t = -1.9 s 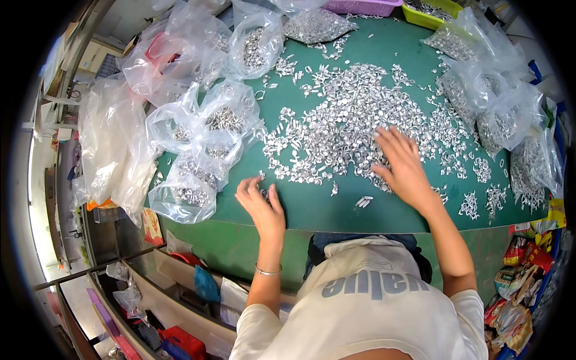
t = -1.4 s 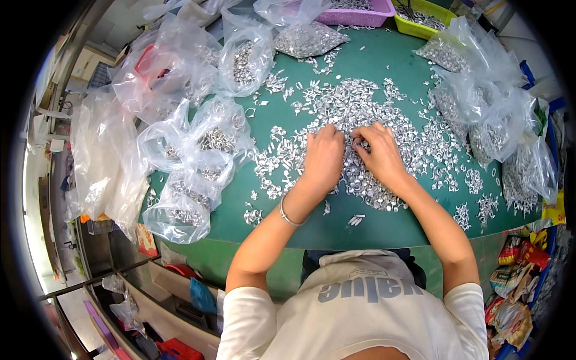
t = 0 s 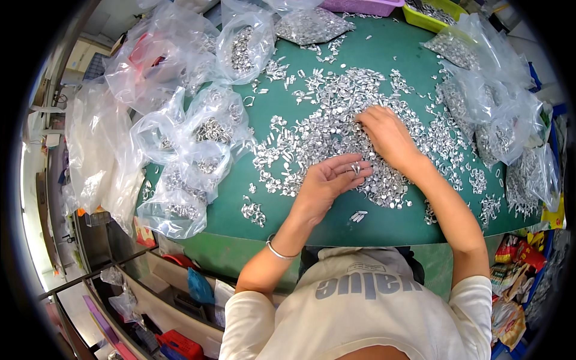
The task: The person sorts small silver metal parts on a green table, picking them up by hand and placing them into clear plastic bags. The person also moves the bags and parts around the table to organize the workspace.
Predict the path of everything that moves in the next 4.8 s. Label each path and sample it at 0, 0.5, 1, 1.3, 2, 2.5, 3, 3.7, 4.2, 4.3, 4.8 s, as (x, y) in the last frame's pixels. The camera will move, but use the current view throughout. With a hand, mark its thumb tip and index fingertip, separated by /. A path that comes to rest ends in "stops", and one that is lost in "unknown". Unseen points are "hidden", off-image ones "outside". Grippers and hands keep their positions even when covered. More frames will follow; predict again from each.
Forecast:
pile of small silver metal parts: (349, 133) (349, 133) (349, 133) (349, 133) (370, 141) (360, 141) (363, 153) (366, 151) (349, 152) stops
few small silver metal clasps: (356, 168) (375, 182) (260, 217) (261, 216) (248, 210) hidden hidden hidden hidden hidden hidden
bunch of silver metal rings: hidden hidden hidden hidden hidden hidden hidden hidden (305, 118) (311, 127) (300, 134)
left hand: (354, 172)/(360, 157) (370, 178)/(368, 160) (267, 201)/(269, 194) (253, 207)/(252, 200) (359, 153)/(365, 133) (338, 89)/(337, 70) (349, 118)/(354, 90) (337, 130)/(341, 112) (314, 120)/(317, 110) (322, 129)/(321, 117) (314, 127)/(312, 123)
right hand: (370, 129)/(360, 121) (380, 182)/(376, 168) (434, 198)/(436, 189) (428, 185)/(430, 174) (388, 127)/(391, 102) (377, 82)/(379, 66) (360, 92)/(358, 87) (389, 133)/(386, 119) (361, 120)/(358, 108) (352, 124)/(351, 115) (341, 128)/(344, 122)

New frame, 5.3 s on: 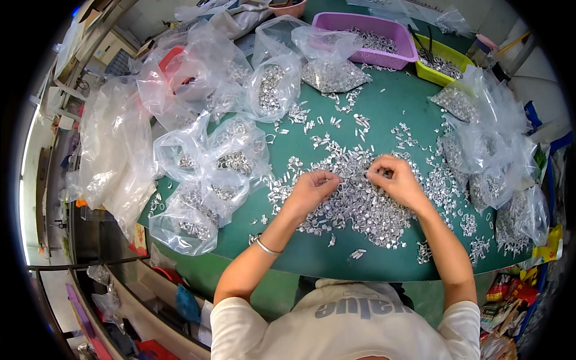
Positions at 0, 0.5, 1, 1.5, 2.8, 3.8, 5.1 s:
bunch of silver metal rings: (322, 182) (346, 188) (316, 188) (321, 183) hidden (345, 224) (345, 194)
handful of small silver metal pieces: (382, 172) (375, 181) (348, 140) (369, 177) (372, 187) (392, 225) (391, 261)
left hand: (338, 180)/(341, 182) (344, 178)/(351, 180) (329, 189)/(331, 180) (336, 186)/(335, 183) (338, 198)/(334, 189) (344, 208)/(356, 211) (342, 183)/(348, 164)
right hand: (370, 176)/(373, 173) (357, 186)/(359, 183) (346, 147)/(343, 139) (353, 183)/(354, 181) (372, 180)/(367, 174) (382, 227)/(377, 217) (385, 246)/(380, 242)

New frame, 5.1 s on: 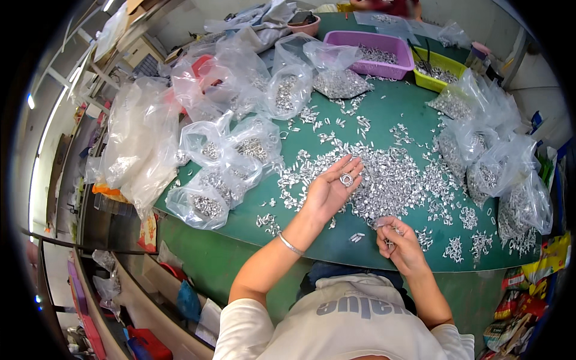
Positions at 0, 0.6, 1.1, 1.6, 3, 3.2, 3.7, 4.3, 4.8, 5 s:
pile of small silver metal parts: (373, 180) (373, 180) (373, 180) (373, 180) (373, 180) (373, 180) (376, 189) (362, 189) stops
bunch of silver metal rings: (347, 180) (399, 163) (251, 152) hidden hidden hidden hidden hidden hidden hidden
handful of small silver metal pieces: (390, 243) hidden hidden (416, 233) (502, 167) hidden hidden hidden hidden hidden
left hand: (344, 168)/(350, 155) (402, 154)/(403, 145) (251, 153)/(248, 147) (274, 163)/(272, 149) (339, 183)/(343, 177) (337, 176)/(342, 170) (359, 163)/(362, 150) (323, 118)/(319, 107) (339, 137)/(339, 121) (349, 164)/(351, 140)
right hand: (383, 227)/(378, 224) (418, 215)/(410, 222) (407, 225)/(400, 234) (428, 224)/(415, 213) (506, 152)/(504, 153) (507, 159)/(514, 157) (384, 143)/(386, 125) (354, 111)/(356, 102) (343, 126)/(340, 117) (355, 147)/(349, 137)

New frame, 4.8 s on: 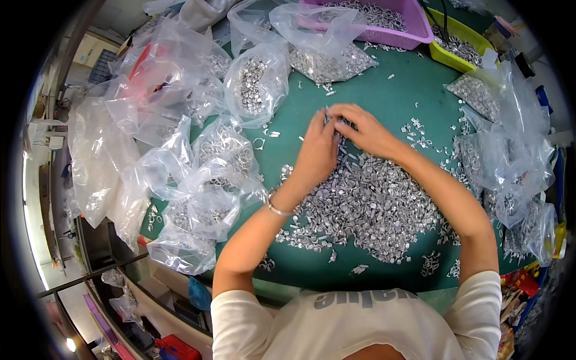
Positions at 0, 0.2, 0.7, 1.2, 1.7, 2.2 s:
pile of small silver metal parts: (364, 202) (367, 207) (369, 197) (371, 204) (367, 205) (377, 201)
left hand: (333, 137)/(333, 115) (349, 179)/(351, 146) (348, 210)/(357, 195) (356, 213)/(370, 194) (344, 217)/(345, 207) (365, 236)/(367, 221)
right hand: (339, 124)/(334, 109) (357, 157)/(349, 140) (382, 220)/(378, 202) (376, 208)/(373, 186) (383, 222)/(382, 209) (373, 245)/(374, 232)

